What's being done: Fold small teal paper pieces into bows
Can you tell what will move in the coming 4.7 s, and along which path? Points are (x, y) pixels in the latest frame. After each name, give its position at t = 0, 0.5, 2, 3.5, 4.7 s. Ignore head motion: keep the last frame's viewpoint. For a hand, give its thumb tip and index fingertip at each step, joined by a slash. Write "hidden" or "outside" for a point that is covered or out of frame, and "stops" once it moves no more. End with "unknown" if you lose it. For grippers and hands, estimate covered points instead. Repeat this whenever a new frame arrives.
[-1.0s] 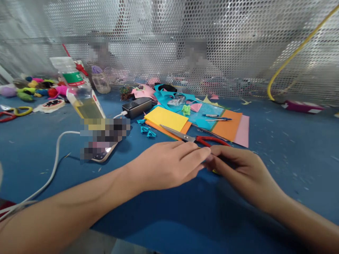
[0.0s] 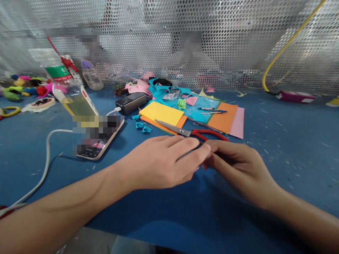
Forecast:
small teal paper piece: hidden hidden (191, 154) (191, 153) (177, 131)
left hand: (194, 164)/(207, 148) (193, 165)/(206, 148) (193, 148)/(191, 151) (197, 163)/(195, 154) (187, 134)/(180, 137)
right hand: (204, 152)/(206, 166) (201, 151)/(204, 166) (198, 149)/(194, 152) (198, 147)/(196, 147) (203, 148)/(200, 139)

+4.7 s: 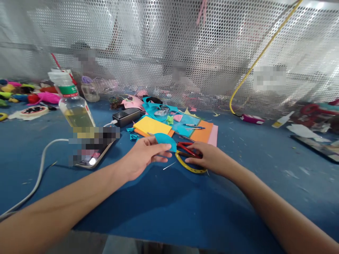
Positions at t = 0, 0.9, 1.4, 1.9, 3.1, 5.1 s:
small teal paper piece: (166, 143) (167, 147) (161, 137) (161, 138) (161, 140) (155, 141)
scissors with red and yellow handles: (179, 147) (199, 137) (197, 146) (189, 156) (186, 161) (184, 164)
left hand: (173, 144)/(168, 147) (171, 149)/(175, 148) (167, 138)/(164, 125) (163, 130)/(157, 130) (158, 130)/(154, 134) (154, 131)/(148, 136)
right hand: (187, 157)/(185, 150) (190, 144)/(190, 150) (203, 155)/(182, 156) (191, 175)/(176, 163) (191, 186)/(175, 171) (195, 201)/(177, 177)

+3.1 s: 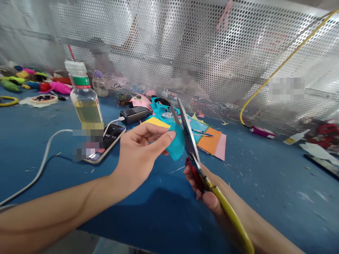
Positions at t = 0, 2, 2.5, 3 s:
right hand: (207, 199)/(184, 178) (212, 217)/(186, 185) unknown

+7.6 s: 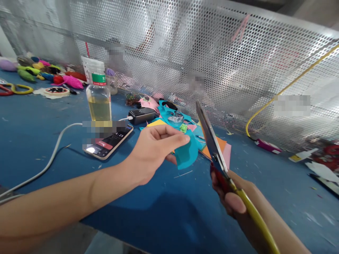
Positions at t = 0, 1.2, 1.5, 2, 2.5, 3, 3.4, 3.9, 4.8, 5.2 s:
small teal paper piece: (187, 151) (180, 190) (179, 190) (180, 191) stops
scissors with red and yellow handles: (223, 173) (210, 158) stops
left hand: (191, 135)/(184, 142) (186, 182)/(183, 183) (183, 186)/(178, 184) (182, 185)/(177, 185) (184, 186)/(177, 184) (183, 185)/(177, 187) (179, 185)/(176, 187) (179, 184)/(173, 190) (182, 185)/(180, 187) (181, 185)/(180, 187)
right hand: (232, 192)/(210, 185) (192, 182)/(187, 181) (188, 184)/(182, 181) (186, 185)/(184, 183) (186, 185)/(180, 183) (188, 186)/(180, 185) (189, 186)/(183, 184) stops

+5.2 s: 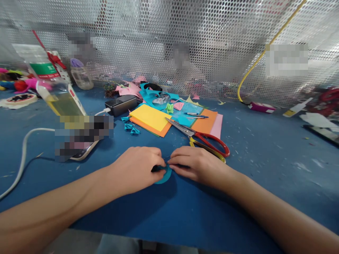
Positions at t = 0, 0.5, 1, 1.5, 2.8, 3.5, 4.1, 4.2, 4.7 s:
small teal paper piece: (165, 175) (165, 175) (165, 175) (163, 174) (162, 171) (163, 171) (175, 156) (176, 156) (172, 154)
left hand: (163, 169)/(164, 171) (163, 169)/(165, 171) (163, 169)/(163, 172) (162, 165)/(161, 168) (163, 161)/(162, 162) (163, 159)/(159, 162) (169, 158)/(172, 158) (169, 158)/(173, 160) (169, 158)/(171, 160)
right hand: (174, 168)/(169, 166) (173, 168)/(168, 165) (173, 168)/(170, 169) (173, 166)/(167, 163) (173, 164)/(171, 165) (173, 163)/(169, 164) (184, 157)/(180, 155) (185, 156)/(180, 157) (176, 157)/(174, 157)

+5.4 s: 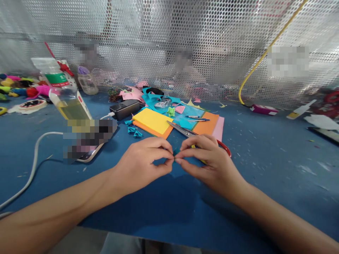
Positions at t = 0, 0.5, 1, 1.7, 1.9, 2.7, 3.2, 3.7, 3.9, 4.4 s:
small teal paper piece: (174, 156) (175, 151) (177, 149) (177, 154) (177, 155) (178, 156) (180, 156) (179, 164) stops
left hand: (172, 158)/(174, 163) (170, 157)/(172, 160) (170, 154)/(172, 158) (174, 156)/(180, 156) (176, 158)/(180, 158) (173, 157)/(178, 159) (176, 160)/(182, 160) (176, 162)/(178, 162) (178, 167)/(177, 166) (177, 163)/(182, 165)
right hand: (180, 158)/(177, 159) (182, 157)/(179, 156) (181, 155)/(181, 152) (184, 155)/(183, 155) (185, 155)/(185, 156) (186, 159)/(185, 161) (188, 157)/(186, 160) (187, 165)/(187, 169) (188, 164)/(187, 169) (188, 161)/(188, 166)

